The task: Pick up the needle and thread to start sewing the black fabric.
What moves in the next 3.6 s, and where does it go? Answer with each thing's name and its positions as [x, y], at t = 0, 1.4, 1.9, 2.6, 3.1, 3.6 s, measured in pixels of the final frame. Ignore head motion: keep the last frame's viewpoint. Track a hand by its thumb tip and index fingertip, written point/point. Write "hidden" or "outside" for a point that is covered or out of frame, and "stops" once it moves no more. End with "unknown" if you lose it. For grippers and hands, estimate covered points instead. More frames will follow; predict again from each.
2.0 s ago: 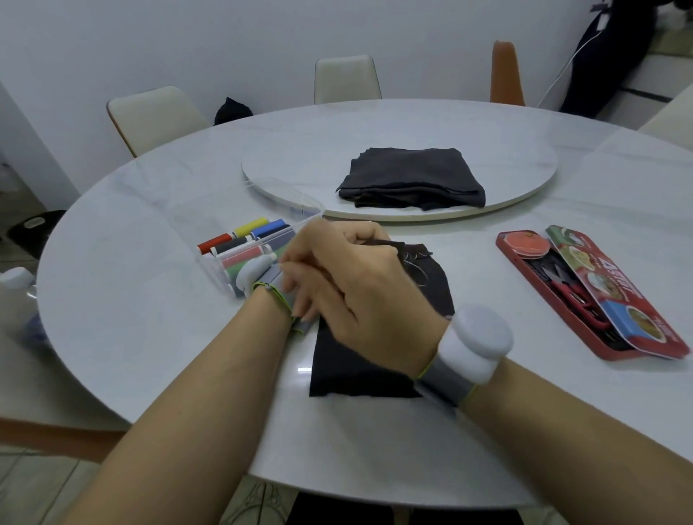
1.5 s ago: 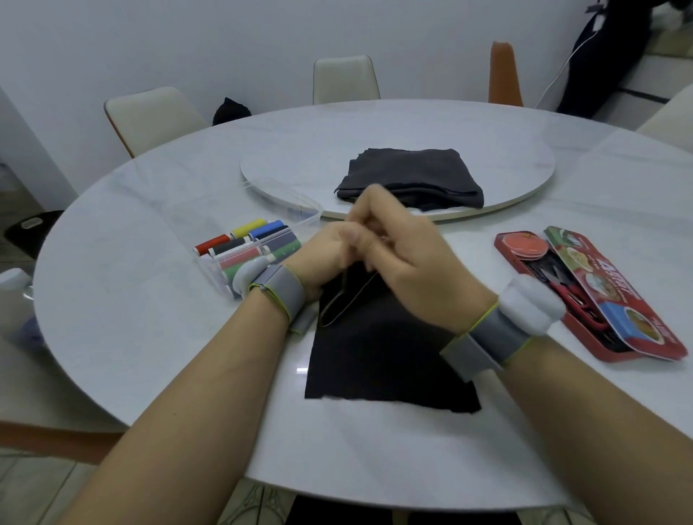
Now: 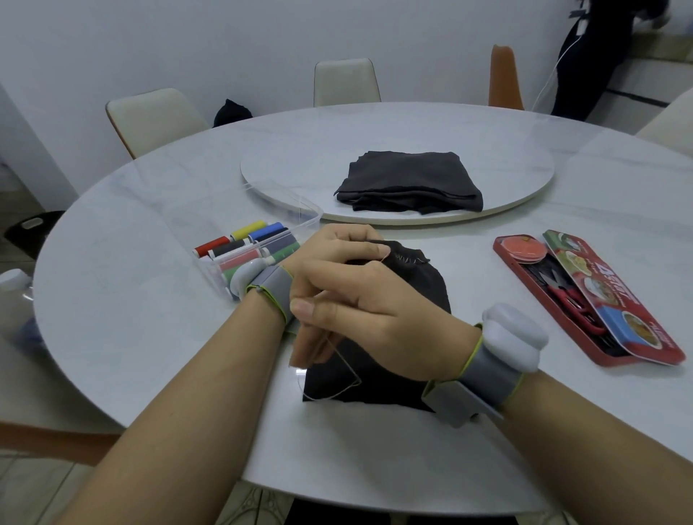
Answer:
black fabric piece: [379, 377] [388, 328] [386, 295] [388, 330] stops
sewing needle with white thread: [290, 323] [396, 228] [397, 230] [397, 232] [397, 258] [394, 261]
left hand: [385, 246]/[384, 261] [385, 257]/[385, 254] [389, 260]/[386, 260] [384, 260]/[385, 256] stops
right hand: [305, 298]/[318, 317] [409, 222]/[401, 232] unknown

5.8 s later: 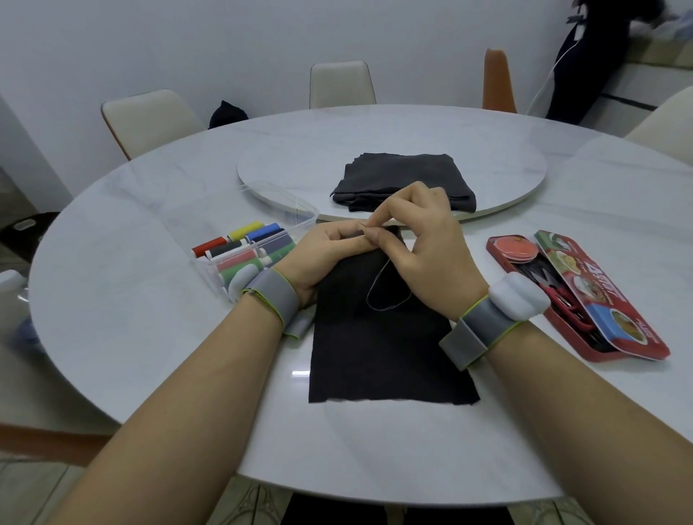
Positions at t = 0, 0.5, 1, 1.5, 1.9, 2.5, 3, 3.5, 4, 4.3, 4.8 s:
black fabric piece: [381, 323] [384, 325] [387, 328] [387, 327] [384, 369] [387, 325] stops
sewing needle with white thread: [365, 228] [247, 335] [359, 274] [386, 268] [338, 323] [377, 226] [391, 242] [392, 252] [392, 254] stops
right hand: [373, 226]/[373, 229] [272, 309]/[261, 303] [358, 246]/[365, 251] [379, 244]/[381, 248] [327, 286]/[330, 291] [389, 217]/[383, 225] [400, 243]/[403, 248] [400, 250]/[397, 253] stops

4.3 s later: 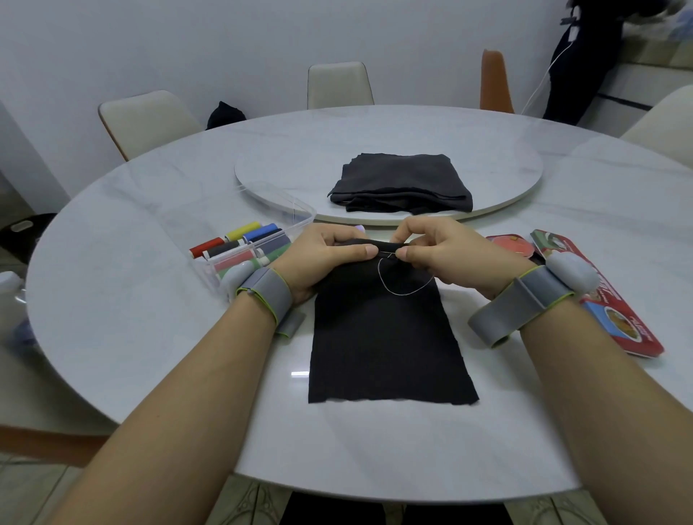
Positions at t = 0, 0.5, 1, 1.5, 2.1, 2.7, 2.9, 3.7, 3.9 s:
sewing needle with white thread: [390, 254] [389, 256] [387, 250] [384, 235] [381, 226] [381, 235] [376, 240] [364, 257] [377, 246]
left hand: [371, 253]/[375, 252] [374, 258]/[374, 261] [369, 252]/[377, 254] [372, 239]/[387, 239] [365, 228]/[380, 230] [372, 242]/[382, 245] [374, 249]/[385, 247] stops
right hand: [399, 250]/[395, 254] [400, 248]/[393, 254] [395, 247]/[394, 252] [395, 233]/[392, 224] [397, 233]/[387, 219] [393, 235]/[394, 231] [384, 245]/[366, 232] [373, 253]/[379, 248] [379, 240]/[384, 240]

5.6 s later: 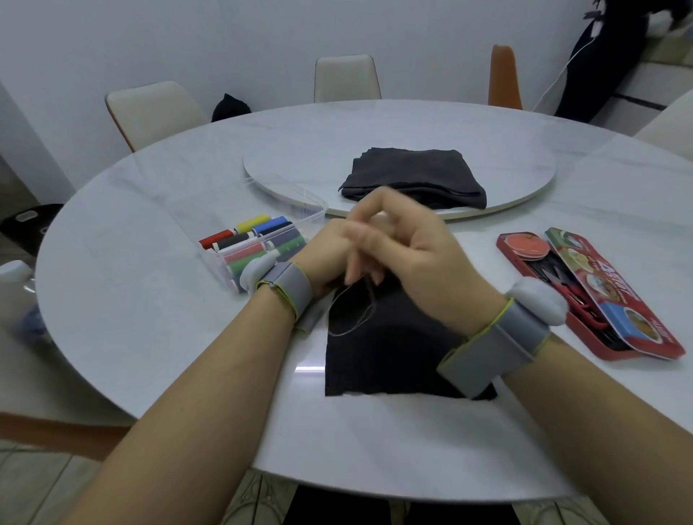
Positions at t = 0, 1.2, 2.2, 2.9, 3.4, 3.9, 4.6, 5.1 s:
black fabric piece: [392, 330] [390, 365] [399, 320] stops
sewing needle with white thread: [361, 265] [328, 294] [404, 243] [406, 255] [406, 257] [408, 258] [406, 254] [405, 249]
left hand: [377, 260]/[388, 261] [381, 241]/[385, 247] [388, 250]/[389, 251] [388, 249]/[390, 249] [393, 249]/[389, 250] [402, 246]/[382, 253] [388, 250]/[392, 251] [393, 243]/[391, 246]
right hand: [350, 228]/[354, 235] [327, 272]/[335, 279] [412, 244]/[415, 248] [412, 255]/[414, 259] [412, 257]/[414, 261] [412, 254]/[416, 259] [412, 253]/[411, 260] [418, 248]/[417, 251]

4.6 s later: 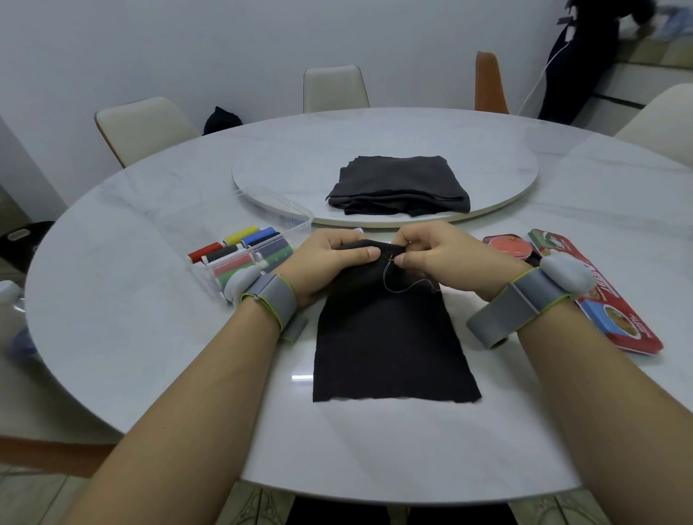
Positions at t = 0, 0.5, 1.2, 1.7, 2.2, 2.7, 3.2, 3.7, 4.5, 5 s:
sewing needle with white thread: [391, 260] [390, 255] [367, 235] [381, 236] [371, 243] [331, 269] [274, 306] [349, 239] [378, 256] [348, 279]
left hand: [374, 257]/[378, 257] [377, 250]/[377, 253] [371, 244]/[378, 245] [369, 243]/[375, 247] [377, 249]/[377, 252] [373, 256]/[381, 257] unknown
right hand: [397, 259]/[396, 266] [403, 254]/[400, 257] [383, 234]/[383, 215] [396, 242]/[384, 223] [369, 242]/[374, 234] [371, 241]/[374, 243] [287, 295]/[291, 293] [350, 217]/[350, 220] [369, 265]/[376, 280] [347, 299]/[352, 315]

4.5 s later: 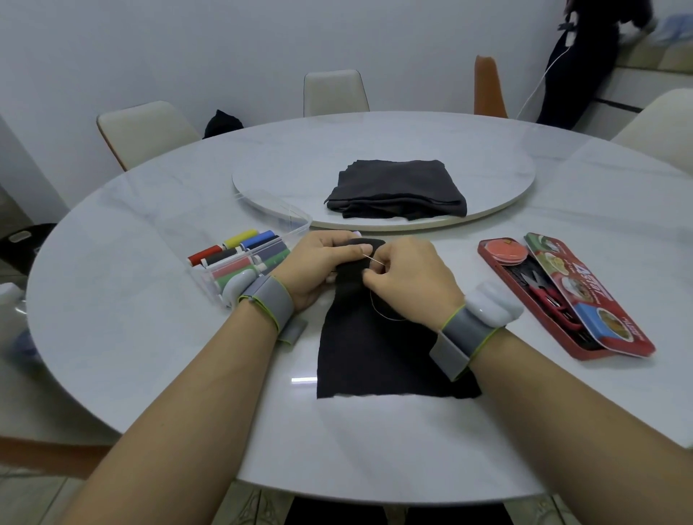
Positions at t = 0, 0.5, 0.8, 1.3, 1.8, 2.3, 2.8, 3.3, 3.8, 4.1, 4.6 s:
sewing needle with white thread: [375, 259] [345, 281] [356, 251] [403, 219] [400, 210] [377, 243] [379, 257] stops
right hand: [366, 268]/[373, 282] [344, 302]/[349, 317] [355, 257]/[371, 272] [398, 239]/[402, 252] [406, 226]/[392, 235] [390, 238]/[376, 240] [388, 252]/[387, 261] [391, 250]/[389, 261] [391, 250]/[391, 259] [390, 250]/[384, 255] [389, 251]/[391, 254]

